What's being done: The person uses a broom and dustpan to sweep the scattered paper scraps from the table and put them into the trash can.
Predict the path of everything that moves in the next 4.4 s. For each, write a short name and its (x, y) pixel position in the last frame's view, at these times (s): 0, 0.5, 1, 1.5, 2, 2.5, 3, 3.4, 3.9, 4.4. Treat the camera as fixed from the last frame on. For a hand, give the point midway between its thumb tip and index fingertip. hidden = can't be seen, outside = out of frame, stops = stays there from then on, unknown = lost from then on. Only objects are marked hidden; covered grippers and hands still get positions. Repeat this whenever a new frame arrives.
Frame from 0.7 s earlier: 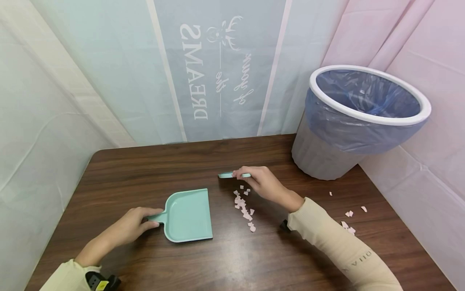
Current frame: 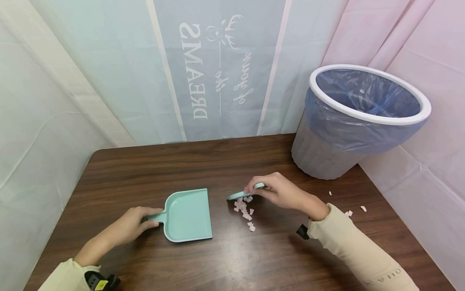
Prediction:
teal hand brush: (240, 195) (249, 195) (260, 222) (255, 211) (257, 192) (268, 179) (251, 191) (248, 192) (233, 194) (226, 202)
pink paper scraps: (244, 210) (246, 214) (243, 211) (239, 205) (241, 207) (241, 207) (240, 206) (239, 207) (229, 211) (220, 214)
right hand: (253, 195) (258, 194) (264, 212) (259, 202) (262, 182) (269, 177) (256, 192) (248, 192) (233, 194) (222, 195)

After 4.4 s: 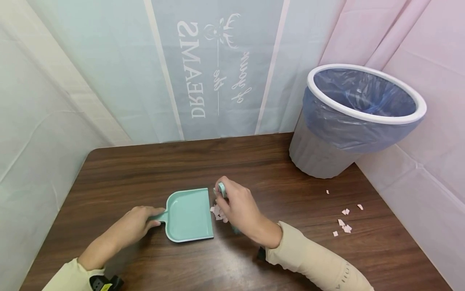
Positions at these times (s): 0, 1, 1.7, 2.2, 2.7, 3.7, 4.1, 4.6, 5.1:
mint green dustpan: (188, 215) (188, 215) (188, 215) (189, 215) (189, 215) (191, 214) (194, 205) (196, 181) (201, 150)
teal hand brush: (225, 200) (209, 213) (229, 203) (257, 202) (306, 203) (346, 212) stops
pink paper scraps: (218, 213) (200, 218) (192, 223) (192, 223) (192, 223) (195, 222) (198, 212) (201, 189) (206, 159)
left hand: (164, 220) (164, 220) (164, 220) (164, 220) (164, 220) (167, 219) (170, 211) (170, 184) (173, 151)
right hand: (220, 194) (206, 196) (232, 183) (265, 184) (321, 185) (367, 192) stops

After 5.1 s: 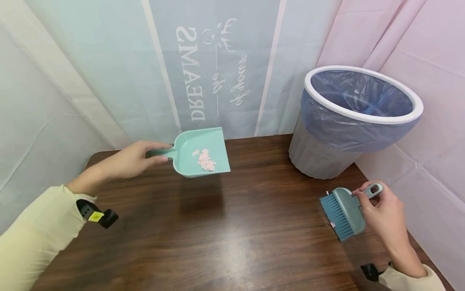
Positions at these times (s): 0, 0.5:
mint green dustpan: (200, 152) (211, 112)
pink paper scraps: (206, 160) (218, 120)
left hand: (172, 153) (181, 115)

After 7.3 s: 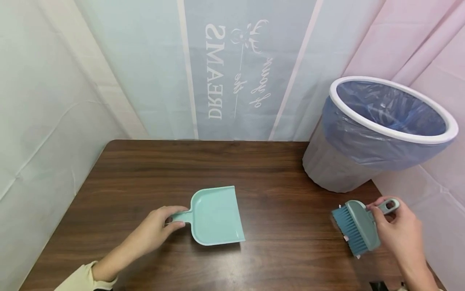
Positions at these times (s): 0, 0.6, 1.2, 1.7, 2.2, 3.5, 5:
mint green dustpan: (216, 216) (217, 229) stops
teal hand brush: (359, 226) (358, 226) (359, 226) (383, 224) (395, 224) (357, 220) (345, 217)
pink paper scraps: (347, 238) (347, 238) (347, 238) (347, 238) (347, 238) (357, 238) (342, 224)
left hand: (189, 220) (192, 231) stops
right hand: (380, 208) (380, 208) (380, 208) (409, 207) (415, 206) (374, 208) (350, 203)

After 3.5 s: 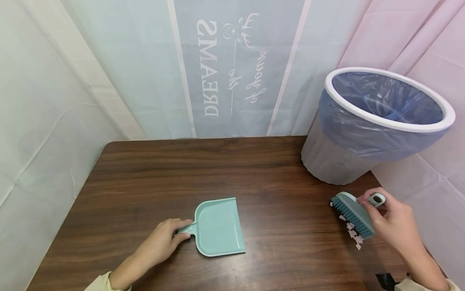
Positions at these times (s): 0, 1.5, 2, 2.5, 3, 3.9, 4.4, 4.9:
teal hand brush: (355, 213) (342, 211) (322, 211) (303, 209) (288, 209) (276, 190) (273, 206) (283, 213)
pink paper scraps: (353, 232) (339, 217) (320, 217) (296, 216) (279, 217) (273, 217) (273, 218) (275, 223)
right hand: (371, 201) (348, 196) (327, 197) (311, 195) (298, 196) (285, 195) (285, 211) (297, 211)

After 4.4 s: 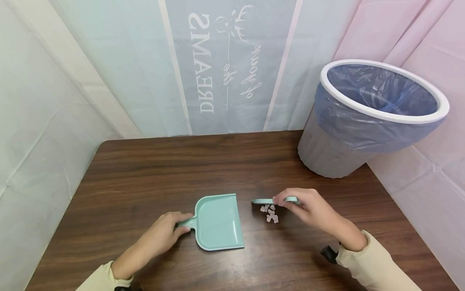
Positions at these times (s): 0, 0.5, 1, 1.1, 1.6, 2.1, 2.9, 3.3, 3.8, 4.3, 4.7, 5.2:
teal hand brush: (270, 201) (280, 209) (279, 208) (281, 203) (295, 199) (289, 207) (259, 213) (247, 216) (243, 215) (258, 209) (282, 206) (331, 205)
pink paper scraps: (270, 213) (272, 218) (269, 213) (268, 212) (268, 212) (268, 212) (251, 215) (237, 220) (230, 223) stops
right hand: (282, 206) (294, 206) (290, 201) (292, 196) (304, 185) (294, 190) (260, 196) (248, 198) (250, 198) (267, 192) (295, 186) (352, 186)

